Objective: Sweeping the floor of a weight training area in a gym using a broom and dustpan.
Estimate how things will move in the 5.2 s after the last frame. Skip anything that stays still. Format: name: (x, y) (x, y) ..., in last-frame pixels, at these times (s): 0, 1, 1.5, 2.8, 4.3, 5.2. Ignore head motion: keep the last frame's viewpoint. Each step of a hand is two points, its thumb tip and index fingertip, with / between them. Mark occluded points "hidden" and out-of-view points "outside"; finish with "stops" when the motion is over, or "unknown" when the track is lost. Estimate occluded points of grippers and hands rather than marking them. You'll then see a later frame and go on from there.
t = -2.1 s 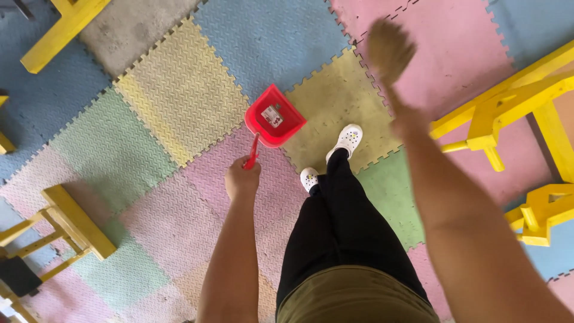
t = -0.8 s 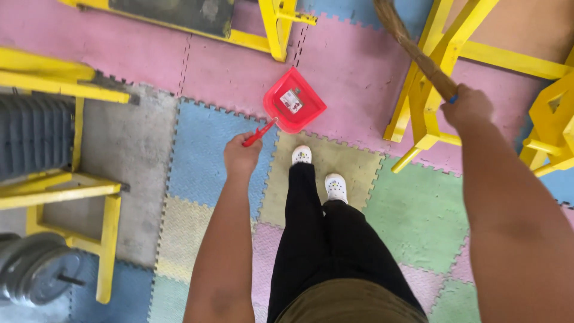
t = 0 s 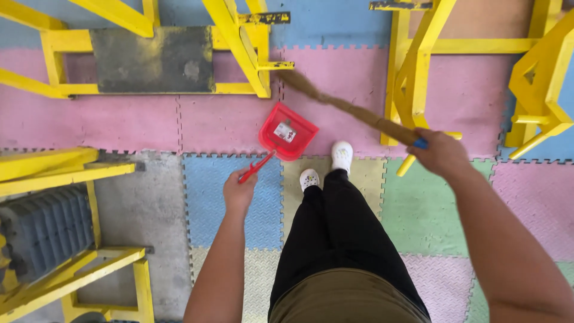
red long-handled dustpan: (286, 135) (287, 130) (318, 139) outside (548, 82) outside
straw broom with blue-tipped handle: (350, 109) (312, 125) (390, 122) outside (568, 100) outside
left hand: (256, 174)/(248, 171) (272, 165)/(264, 163) (282, 177)/(275, 170) (508, 183)/(498, 156) (538, 108)/(530, 109) (544, 97)/(528, 93)
right hand: (404, 151)/(413, 133) (342, 158)/(343, 152) (438, 167)/(442, 156) outside outside outside

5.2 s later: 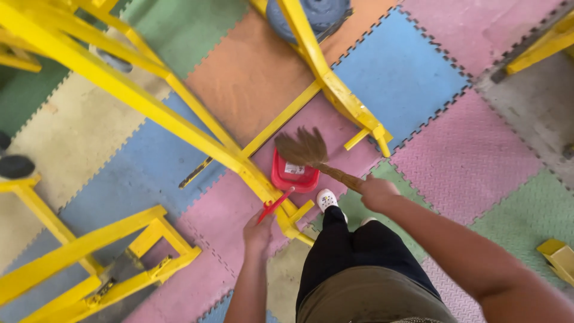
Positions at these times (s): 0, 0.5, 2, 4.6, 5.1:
red long-handled dustpan: (294, 174) (360, 88) (442, 36) outside outside
straw broom with blue-tipped handle: (323, 168) (436, 111) (518, 45) hidden outside
left hand: (272, 214)/(270, 208) (284, 194)/(277, 173) (425, 56)/(414, 51) outside/(392, 2) outside
right hand: (367, 199)/(362, 184) (526, 193)/(531, 155) outside unknown

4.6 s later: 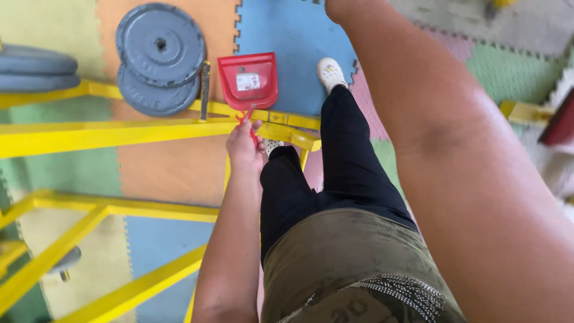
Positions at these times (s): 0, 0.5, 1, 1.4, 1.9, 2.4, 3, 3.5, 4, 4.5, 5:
red long-handled dustpan: (248, 85) (242, 63) (243, 57) (242, 59) (251, 68) (286, 72) outside outside outside outside outside
straw broom with blue-tipped handle: hidden (279, 50) outside (250, 1) outside outside outside outside outside outside outside
left hand: (246, 121)/(249, 120) (262, 102)/(259, 103) (253, 101)/(251, 102) (255, 109)/(248, 111) (272, 131)/(265, 128) (308, 125)/(308, 124) (309, 90)/(294, 85) outside outside outside outside

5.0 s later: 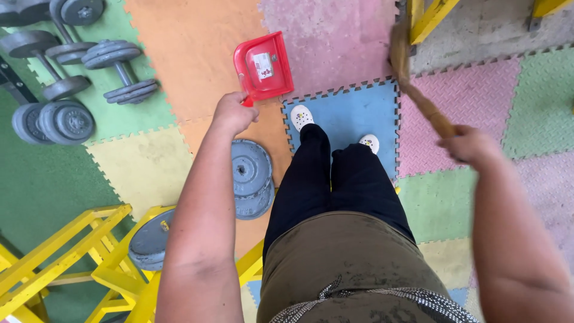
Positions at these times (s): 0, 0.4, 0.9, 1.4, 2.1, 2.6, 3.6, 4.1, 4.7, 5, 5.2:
red long-handled dustpan: (263, 69) (252, 69) (242, 48) (242, 8) outside outside outside outside outside outside outside
straw broom with blue-tipped handle: (411, 90) (292, 92) outside outside outside outside outside outside outside outside outside
left hand: (254, 113)/(250, 98) (253, 108)/(249, 99) (212, 98)/(210, 93) (239, 66)/(232, 66) (217, 47)/(211, 49) outside outside outside outside outside outside
right hand: (435, 144)/(444, 134) (320, 128)/(322, 121) (462, 36)/outside outside outside outside outside outside outside outside outside

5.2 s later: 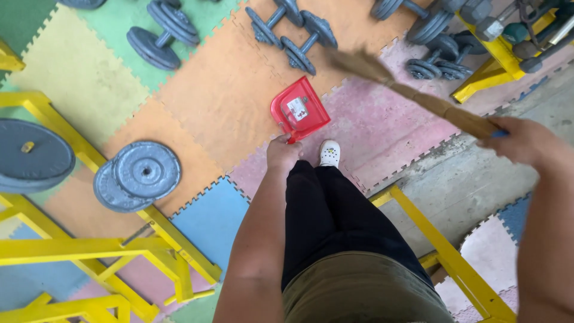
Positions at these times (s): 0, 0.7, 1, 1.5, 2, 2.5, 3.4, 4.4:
red long-handled dustpan: (299, 111) (261, 122) (211, 143) (169, 158) (149, 148) (142, 129) (144, 182) (54, 178)
straw broom with blue-tipped handle: (408, 92) (343, 117) (367, 102) (221, 156) (190, 112) (211, 85) (48, 71) (17, 103)
left hand: (299, 144)/(292, 135) (226, 189)/(225, 174) (176, 208)/(177, 195) (165, 198)/(165, 187) (136, 195)/(138, 186) (158, 166)/(155, 165) (176, 244)/(180, 242) (85, 234)/(95, 229)
right hand: (473, 145)/(483, 124) (417, 158)/(421, 143) (434, 146)/(441, 135) (253, 182)/(261, 178) (247, 134)/(259, 112) (236, 117)/(246, 104) (61, 27)/(58, 13) outside

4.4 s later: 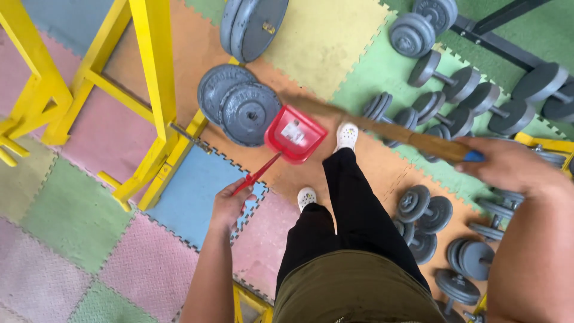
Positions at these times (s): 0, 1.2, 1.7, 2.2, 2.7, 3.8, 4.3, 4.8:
red long-handled dustpan: (293, 136) (314, 28) outside outside outside outside outside outside
straw broom with blue-tipped handle: (377, 127) (354, 55) (344, 7) outside outside outside outside outside
left hand: (251, 188)/(247, 181) (299, 51)/(294, 55) (268, 36)/(266, 42) (274, 19)/(272, 27) (281, 12)/(277, 20) outside outside outside
right hand: (453, 171)/(453, 144) (413, 61)/(410, 55) unknown

